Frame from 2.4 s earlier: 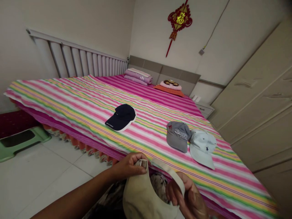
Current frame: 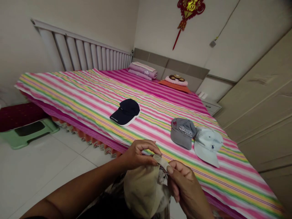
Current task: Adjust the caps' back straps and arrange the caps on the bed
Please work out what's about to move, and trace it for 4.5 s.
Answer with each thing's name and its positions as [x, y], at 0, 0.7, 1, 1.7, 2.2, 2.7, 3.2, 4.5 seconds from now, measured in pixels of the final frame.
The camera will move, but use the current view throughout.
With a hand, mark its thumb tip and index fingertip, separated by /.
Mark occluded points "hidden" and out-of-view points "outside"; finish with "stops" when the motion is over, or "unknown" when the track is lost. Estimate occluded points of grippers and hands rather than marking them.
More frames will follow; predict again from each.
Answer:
beige Adidas cap: [145, 189] [145, 192] [145, 190] [144, 190] [144, 185] [150, 186] [160, 188] [154, 193]
left hand: [159, 166]/[161, 156] [162, 171]/[164, 161] [161, 167]/[162, 158] [161, 172]/[162, 161] [158, 159]/[157, 153] [157, 153]/[156, 147] [161, 157]/[159, 150] [160, 164]/[156, 165]
right hand: [167, 164]/[168, 175] [163, 162]/[167, 173] [167, 163]/[166, 171] [166, 165]/[168, 175] [165, 183]/[161, 177] [179, 177]/[172, 176] [178, 163]/[173, 172] [161, 171]/[161, 167]

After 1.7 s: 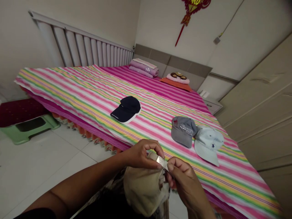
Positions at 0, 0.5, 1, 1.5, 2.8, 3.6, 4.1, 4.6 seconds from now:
beige Adidas cap: [145, 187] [145, 182] [151, 183] [161, 185] [155, 190] stops
left hand: [162, 170]/[163, 159] [160, 157]/[158, 151] [158, 151]/[157, 145] [162, 154]/[160, 148] [161, 162]/[157, 162] [164, 157]/[158, 163] [163, 162]/[159, 164] [164, 167]/[161, 167]
right hand: [167, 163]/[169, 173] [166, 181]/[162, 174] [181, 175]/[173, 174] [179, 161]/[174, 170] [162, 168]/[162, 165] [163, 169]/[164, 167] [162, 169]/[161, 165] [176, 157]/[166, 161]

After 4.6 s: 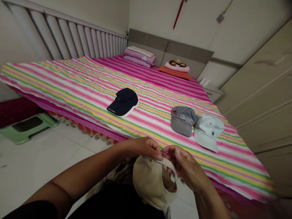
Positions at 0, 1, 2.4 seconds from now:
beige Adidas cap: [154, 181] [153, 182] [164, 167]
left hand: [163, 159]/[160, 159] [160, 157]/[158, 159] [142, 137]/[147, 138]
right hand: [175, 149]/[165, 152] [167, 157]/[171, 162] [195, 133]/[191, 141]

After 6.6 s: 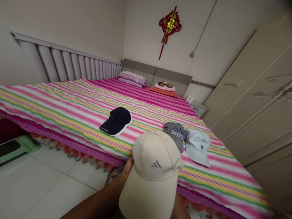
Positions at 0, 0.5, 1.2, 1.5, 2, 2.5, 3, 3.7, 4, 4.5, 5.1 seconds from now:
beige Adidas cap: [153, 172] [156, 177] [148, 170] [147, 169] [146, 172] [147, 170] [148, 160] [152, 128] [158, 120] [154, 125] [155, 127]
left hand: [142, 153]/[154, 156] [144, 157]/[156, 161] [133, 145]/[151, 149] [132, 147]/[149, 151] [133, 149]/[144, 150] [136, 150]/[144, 151] [133, 168]/[140, 160] [142, 137]/[143, 129] [148, 129]/[148, 123] [146, 133]/[146, 126] [145, 134]/[146, 128]

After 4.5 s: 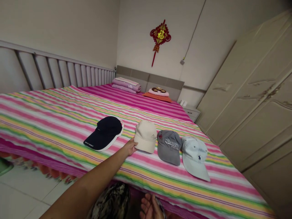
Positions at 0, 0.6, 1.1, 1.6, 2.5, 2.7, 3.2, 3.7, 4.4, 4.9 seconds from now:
beige Adidas cap: [146, 136] [146, 139] [143, 142] stops
navy blue cap: [104, 132] [104, 132] [104, 132] [104, 132] [111, 119] [123, 137] [136, 210] outside outside outside
left hand: [138, 144]/[138, 136] [137, 146]/[138, 138] [131, 150]/[131, 145] [91, 151]/[90, 156] [96, 133]/[99, 127] [108, 169]/[111, 155] [105, 187]/[116, 191] [108, 181]/[119, 180] [122, 193]/[124, 191] [122, 201]/[127, 193]
right hand: [152, 193]/[147, 195] [153, 194]/[148, 195] [153, 197]/[147, 196] [150, 199]/[146, 198] [146, 194]/[142, 194] [151, 173]/[139, 171] [159, 191]/[156, 177] [173, 215]/[173, 201] outside [174, 200]/[166, 210]

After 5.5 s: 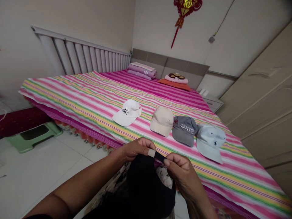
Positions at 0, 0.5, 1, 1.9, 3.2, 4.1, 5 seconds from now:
left hand: [152, 153]/[154, 153] [154, 155]/[156, 154] [159, 158]/[160, 157] [158, 158]/[159, 150] [156, 155]/[156, 148] stops
right hand: [164, 159]/[165, 167] [163, 160]/[166, 168] [162, 159]/[166, 167] [164, 156]/[165, 161] [161, 153]/[161, 157] [160, 152]/[160, 156] [160, 151]/[163, 156]

